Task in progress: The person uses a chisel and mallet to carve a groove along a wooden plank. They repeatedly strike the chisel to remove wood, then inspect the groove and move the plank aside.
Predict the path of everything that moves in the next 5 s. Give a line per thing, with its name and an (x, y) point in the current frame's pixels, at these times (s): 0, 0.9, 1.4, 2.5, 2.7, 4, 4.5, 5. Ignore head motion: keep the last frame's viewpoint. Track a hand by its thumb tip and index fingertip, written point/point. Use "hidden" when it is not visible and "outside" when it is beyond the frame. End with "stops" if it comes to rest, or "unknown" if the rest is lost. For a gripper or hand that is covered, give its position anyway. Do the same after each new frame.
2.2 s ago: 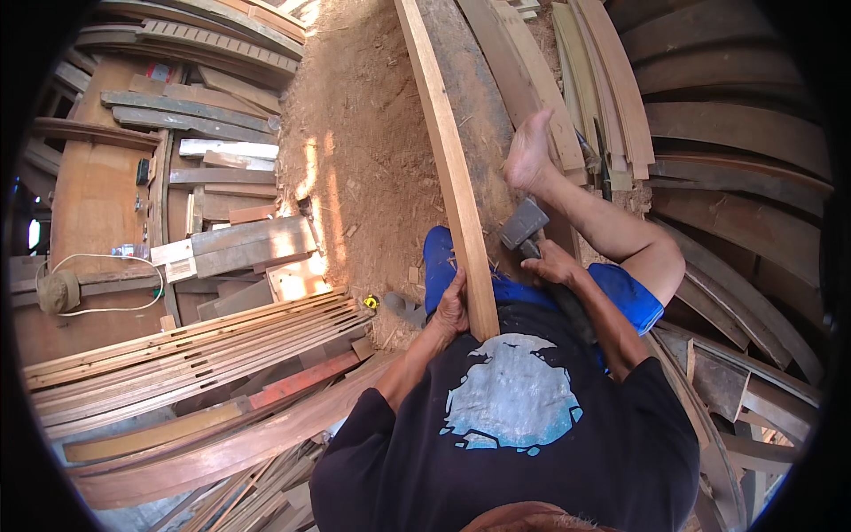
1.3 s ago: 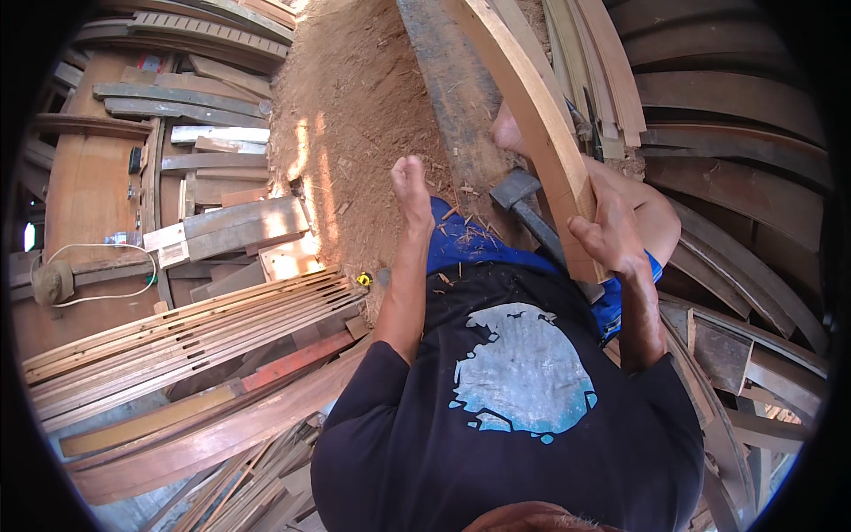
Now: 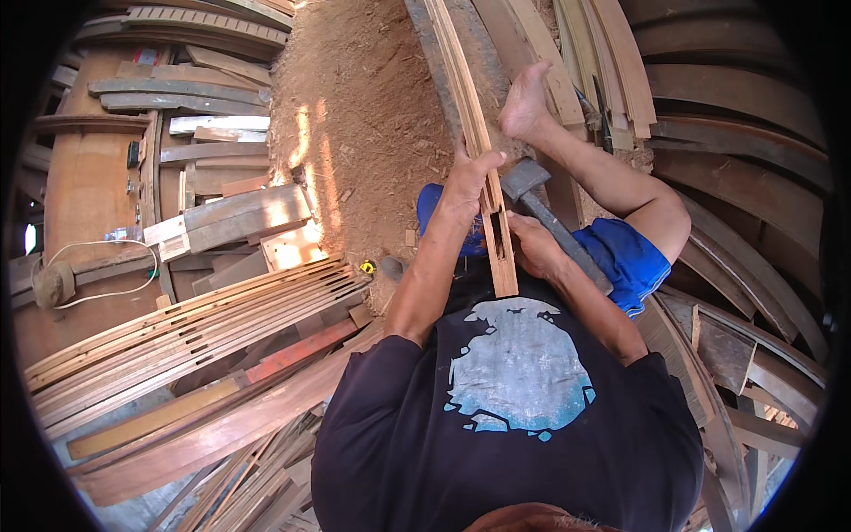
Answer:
long grooved wooden plank: (468, 106) (471, 99) (463, 110) (463, 121) (463, 121) (450, 65) (456, 60) (473, 105)
chisel with worn pale-topped handle: (602, 120) (602, 120) (602, 120) (602, 120) (602, 120) (603, 136) (617, 112) (476, 161)
left hand: (501, 153)/(484, 130) (503, 152)/(480, 124) (484, 164)/(457, 139) (407, 260)/(396, 244) (451, 259)/(439, 233) (497, 208)/(463, 173) (497, 201)/(462, 169) (511, 174)/(522, 135)
right hand: (505, 210)/(487, 218) (494, 273)/(519, 251) (488, 261)/(505, 252) (529, 195)/(539, 178) (557, 165)/(569, 150) (601, 157)/(608, 153) (610, 115)/(615, 122) (552, 160)/(544, 141)

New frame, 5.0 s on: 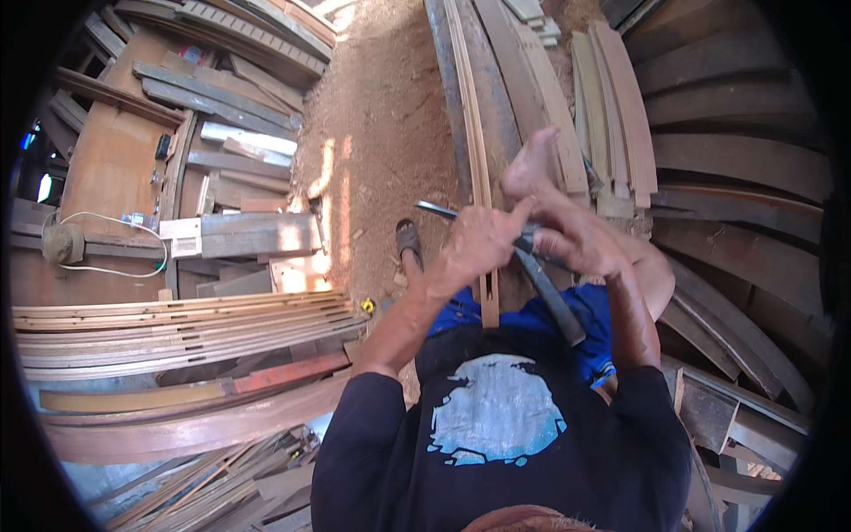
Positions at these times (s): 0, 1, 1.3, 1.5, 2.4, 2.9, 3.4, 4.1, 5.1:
dark block-headed mallet: (543, 283) (606, 203) (674, 220) (676, 218) (553, 254) (564, 236) (587, 222) (607, 226) (572, 239)
chisel with worn pale-topped handle: (479, 222) (483, 236) (501, 250) (480, 246) (493, 271) (501, 319) (495, 340) (461, 265) (494, 308)
left hand: (508, 237)/(522, 202) (496, 234)/(498, 215) (514, 252)/(509, 228) (509, 242)/(503, 221) (521, 269)/(516, 257) (517, 329)/(518, 315) (511, 341)/(510, 330) (497, 262)/(488, 253) (524, 310)/(515, 295)
right hand: (545, 228)/(541, 209) (581, 262)/(585, 227) (615, 259)/(628, 214) (619, 258)/(632, 214) (575, 276)/(564, 242) (555, 286)/(558, 246) (557, 281)/(554, 240) (545, 282)/(558, 243) (547, 310)/(545, 254)

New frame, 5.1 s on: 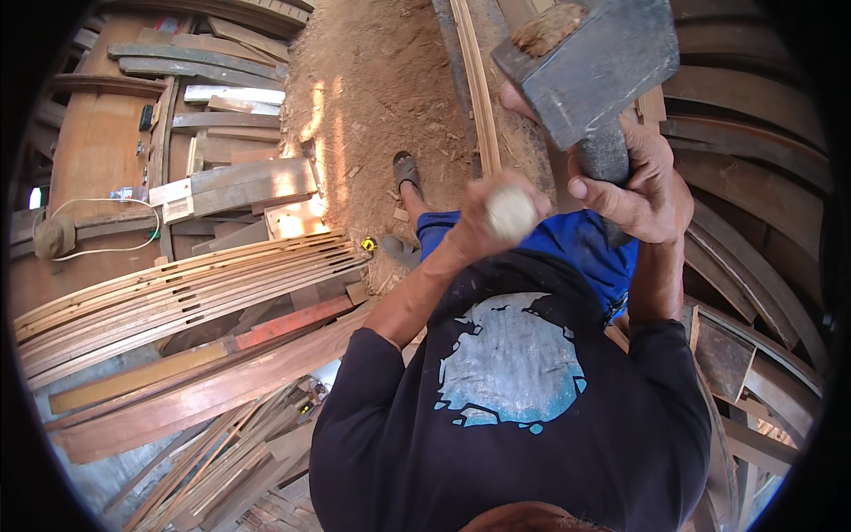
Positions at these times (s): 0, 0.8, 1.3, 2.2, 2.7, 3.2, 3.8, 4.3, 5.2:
long grooved wooden plank: (475, 73) (475, 73) (475, 73) (475, 73) (475, 73) (475, 73) (475, 73) (473, 31) (453, 40)
dark block-headed mallet: (597, 113) (658, 119) (567, 128) (630, 113) (547, 147) (604, 129) (609, 137) (634, 68) (622, 111)
chisel with worn pale-topped handle: (508, 213) (494, 168) (489, 115) (466, 151) (490, 189) (516, 267) (589, 170) (650, 118) hidden
left hand: (542, 214)/(531, 197) (521, 150)/(498, 132) (517, 96)/(497, 74) (496, 144)/(483, 138) (528, 181)/(518, 163) (537, 293)/(549, 280) (603, 246)/(624, 218) (507, 193)/(478, 162) (479, 191)/(473, 180)
right hand: (576, 193)/(567, 133) (590, 157)/(594, 137) (564, 173)/(553, 133) (591, 160)/(592, 134) (581, 178)/(566, 143) (582, 187)/(580, 156) (594, 164)/(593, 152) (642, 86)/(645, 79) (553, 140)/(558, 122)

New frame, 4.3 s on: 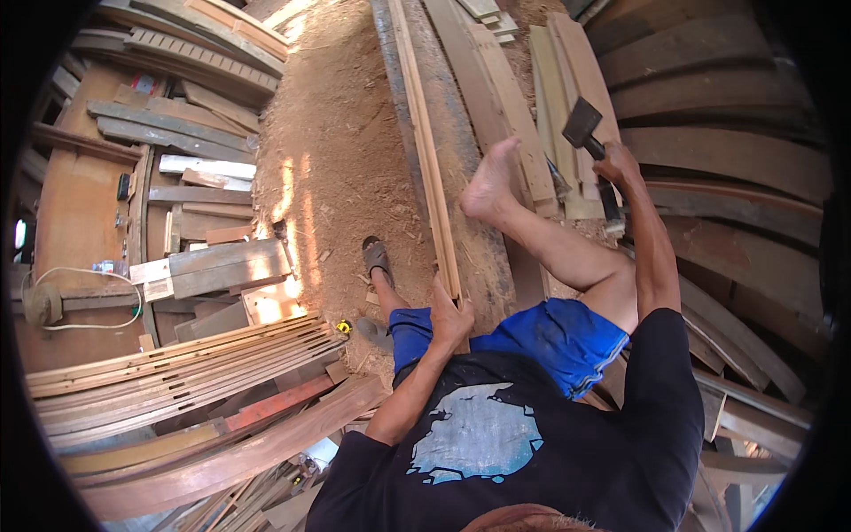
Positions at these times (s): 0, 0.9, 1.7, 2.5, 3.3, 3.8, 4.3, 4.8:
long grooved wooden plank: (425, 146) (407, 152) (492, 185) (446, 145) (450, 117) (434, 109) stops
dark block-headed mallet: (592, 144) (581, 193) stops
left hand: (467, 299)/(439, 271) (440, 302)/(435, 288) (479, 269)/(465, 258) (485, 306)/(486, 288) (518, 324)/(478, 278) (488, 322)/(477, 297) (413, 347)/(388, 324) (393, 326)/(380, 313)
right hand: (599, 165)/(603, 155) (509, 248)/(514, 226) (522, 297)/(542, 276) (481, 295)/(501, 278) (500, 274)/(512, 262) (551, 184)/(552, 147) (461, 201)/(480, 168) (454, 210)/(479, 173)

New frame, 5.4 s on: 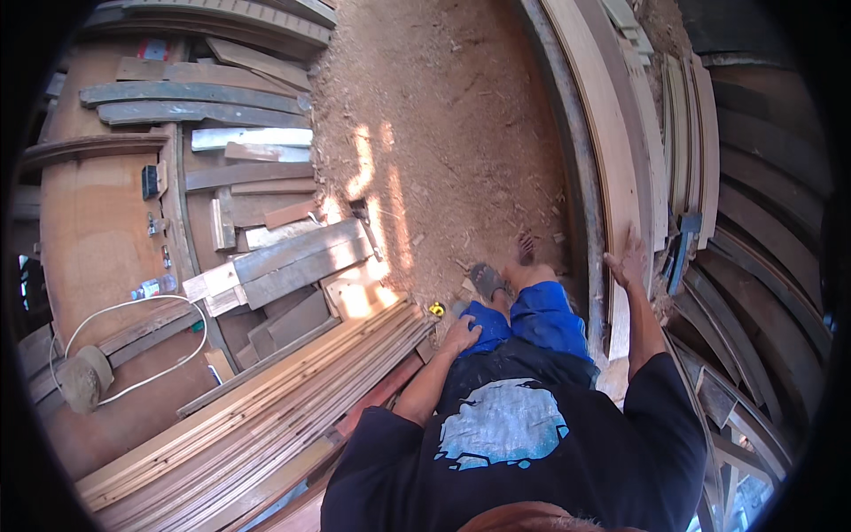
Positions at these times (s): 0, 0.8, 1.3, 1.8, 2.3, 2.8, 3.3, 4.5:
long grooved wooden plank: (609, 126) outside (578, 19) (583, 110) (585, 134) (595, 222) (578, 191) (579, 88)
left hand: (479, 326)/(472, 318) (483, 165)/(471, 153) (534, 36)/(564, 28) (528, 38)/(579, 51) (525, 62)/(579, 81) (517, 55)/(497, 57) (522, 52)/(498, 57) (535, 28)/(545, 62)
right hand: (606, 255)/(636, 224) (586, 180)/(625, 170) (599, 151)/(620, 164) (560, 159)/(548, 159) (585, 214)/(559, 205) (604, 291)/(619, 270) (578, 274)/(584, 248) (565, 279)/(573, 256)

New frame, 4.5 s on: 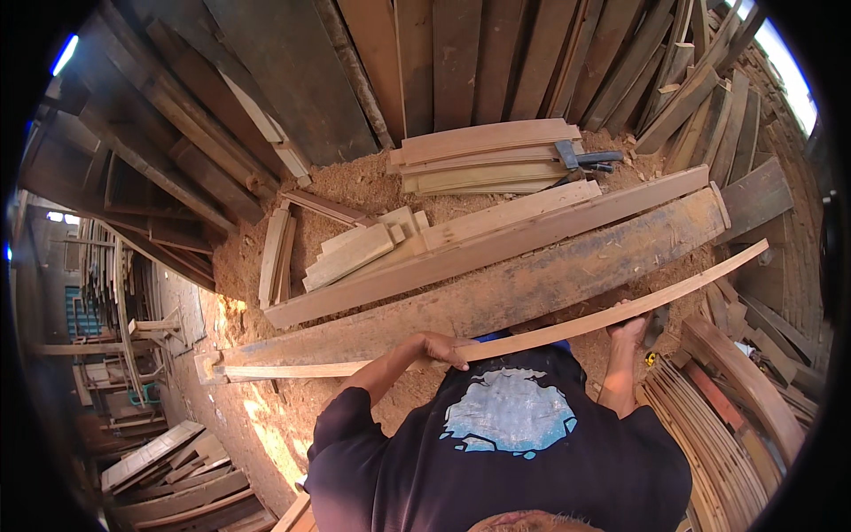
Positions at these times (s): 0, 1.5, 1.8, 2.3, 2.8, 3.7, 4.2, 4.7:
long grooved wooden plank: (525, 340) outside outside outside outside outside outside outside
left hand: (468, 372)/(481, 346) (414, 513)/outside outside outside outside outside outside outside
right hand: (650, 304)/(633, 300) outside outside outside outside outside outside (374, 505)/(381, 501)

